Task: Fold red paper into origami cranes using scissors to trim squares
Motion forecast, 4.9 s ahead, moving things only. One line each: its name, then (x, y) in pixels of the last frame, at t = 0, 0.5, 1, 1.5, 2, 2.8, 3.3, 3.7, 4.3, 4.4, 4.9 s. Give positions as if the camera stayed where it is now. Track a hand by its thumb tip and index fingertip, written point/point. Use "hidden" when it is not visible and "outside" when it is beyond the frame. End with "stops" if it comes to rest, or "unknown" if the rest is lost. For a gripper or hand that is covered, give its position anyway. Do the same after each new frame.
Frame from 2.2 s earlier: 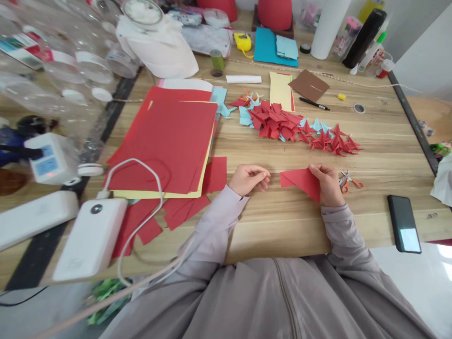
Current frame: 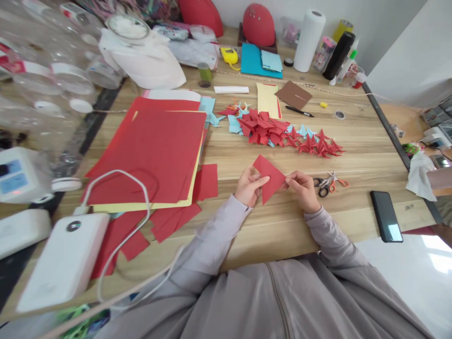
folded red paper: (270, 178) (268, 177) (265, 174) (264, 171) (256, 163) (256, 168) (259, 170) (257, 176) (255, 175) stops
orange-handled scissors: (335, 181) (335, 181) (341, 184) (314, 186) (277, 168) (272, 175) (277, 173) (271, 177) stops
left hand: (272, 178)/(263, 162) (271, 178)/(251, 159) (267, 172)/(255, 160) (268, 173)/(256, 168) (262, 169)/(255, 166) (259, 170)/(260, 171) (265, 174)/(262, 168) (268, 178)/(269, 174) stops
right hand: (285, 179)/(286, 184) (334, 187)/(337, 181) (340, 188)/(344, 183) (314, 191)/(316, 182) (290, 172)/(277, 173) (286, 179)/(270, 187) (289, 175)/(270, 168) (286, 182)/(264, 172) (284, 180)/(272, 185) (284, 180)/(272, 186) (285, 181)/(287, 192)

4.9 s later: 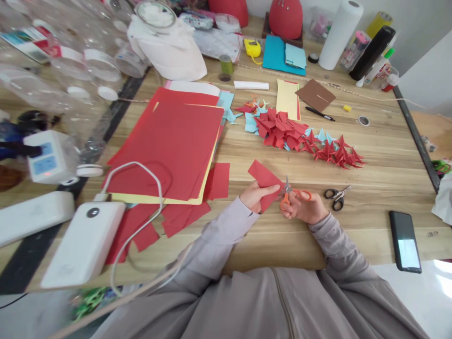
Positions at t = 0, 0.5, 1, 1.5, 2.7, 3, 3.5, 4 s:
folded red paper: (267, 182) (266, 181) (268, 181) (269, 184) (269, 186) (271, 192) stops
left hand: (282, 187)/(281, 185) (281, 189)/(278, 188) (281, 188)/(279, 187) (281, 187)/(279, 187) (279, 181)/(278, 186) (281, 189)/(279, 190) (280, 188)/(282, 193) (274, 175)/(279, 183)

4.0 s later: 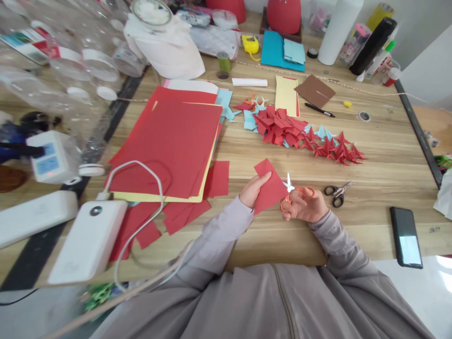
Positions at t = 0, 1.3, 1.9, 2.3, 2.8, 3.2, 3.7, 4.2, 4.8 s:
folded red paper: (270, 187) (270, 196) (268, 181) (275, 196) (276, 199) (280, 200) (282, 201) (283, 199) (281, 192)
orange-handled scissors: (291, 189) (301, 184) (296, 194) (294, 193) (294, 194) (296, 191) (297, 191) (296, 187) (302, 183)
left hand: (273, 172)/(279, 180) (278, 186)/(288, 189) (271, 170)/(272, 179) (281, 184)/(280, 186) (282, 188)/(283, 188) (285, 192)/(288, 191) (282, 189)/(283, 188) (283, 187)/(284, 186) (277, 180)/(278, 180)
right hand: (305, 185)/(305, 202) (314, 188)/(311, 200) (313, 192)/(313, 209) (305, 188)/(311, 204) (303, 189)/(296, 203) (301, 186)/(290, 192) (306, 185)/(301, 204) (303, 185)/(300, 194) (310, 181)/(301, 190)

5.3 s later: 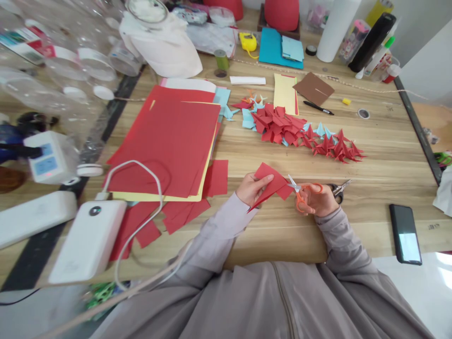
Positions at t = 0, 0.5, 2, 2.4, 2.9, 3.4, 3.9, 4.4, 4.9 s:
folded red paper: (270, 184) (274, 196) (269, 189) (266, 185) (266, 183) (276, 202) stops
left hand: (276, 176)/(275, 179) (278, 184)/(277, 184) (271, 176)/(268, 178) (273, 176)/(271, 178) (272, 176)/(270, 179) (280, 190)/(281, 189) (282, 192)/(284, 190) (278, 185)/(280, 184) (280, 188)/(282, 186)
right hand: (309, 187)/(305, 198) (306, 185)/(298, 196) (304, 182)/(294, 197) (311, 187)/(297, 199) (305, 188)/(295, 199) (302, 190)/(302, 199) (300, 190)/(283, 185) (300, 188)/(290, 193) (300, 189)/(299, 199)

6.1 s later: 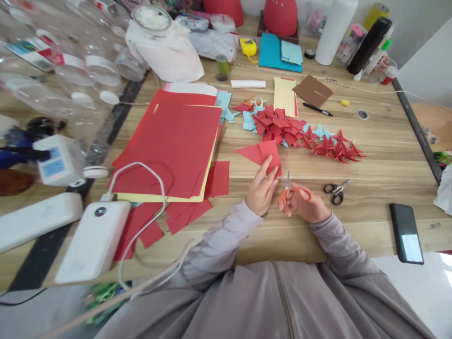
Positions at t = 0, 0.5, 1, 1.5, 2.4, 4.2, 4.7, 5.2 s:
folded red paper: (263, 155) (265, 160) (263, 167) (257, 165) (255, 167) hidden (255, 174) (256, 174)
orange-handled scissors: (289, 187) (290, 182) (287, 187) (282, 195) (285, 188) stops
left hand: (276, 183)/(281, 165) (268, 176)/(273, 173) (257, 168)/(279, 168) (271, 178)/(271, 173) (275, 175)/(274, 177) unknown
right hand: (301, 190)/(288, 197) (298, 185)/(281, 172) (299, 193)/(277, 178) (281, 204)/(273, 181) (295, 190)/(284, 194) (298, 188)/(283, 195) (301, 189)/(284, 195) (302, 187)/(284, 197)

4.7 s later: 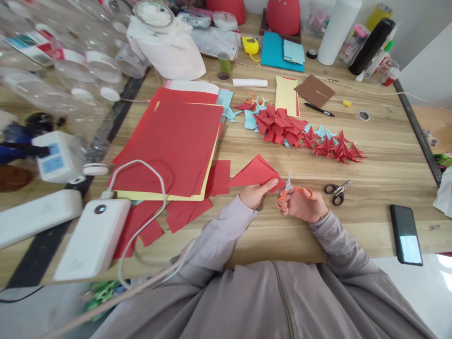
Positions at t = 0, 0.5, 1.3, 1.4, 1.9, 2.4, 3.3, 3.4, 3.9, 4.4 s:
folded red paper: (256, 173) (258, 174) (256, 173) (257, 173) (260, 176) (258, 175) (264, 177) (274, 185) (289, 184) (285, 187)
orange-handled scissors: (288, 189) (289, 189) (288, 192) (288, 192) (288, 192) (293, 189) (294, 181) (296, 179) (307, 174) (302, 178)
red paper strip: hidden hidden hidden hidden hidden hidden (278, 189) (280, 203) (267, 211) (227, 172)
left hand: (277, 180)/(276, 181) (278, 182)/(279, 182) (278, 185)/(281, 185) (278, 185)/(281, 185) (282, 189)/(286, 201) (280, 185)/(290, 185) (284, 204)/(285, 202) (283, 215)/(284, 214) (268, 222)/(266, 224) (251, 183)/(236, 190)
right hand: (303, 189)/(285, 195) (303, 187)/(286, 197) (302, 197)/(286, 195) (302, 198)/(286, 194) (300, 192)/(284, 195) (304, 198)/(285, 190) (288, 186)/(292, 174) (290, 186)/(292, 175) (300, 179)/(301, 171) (296, 180)/(298, 171)

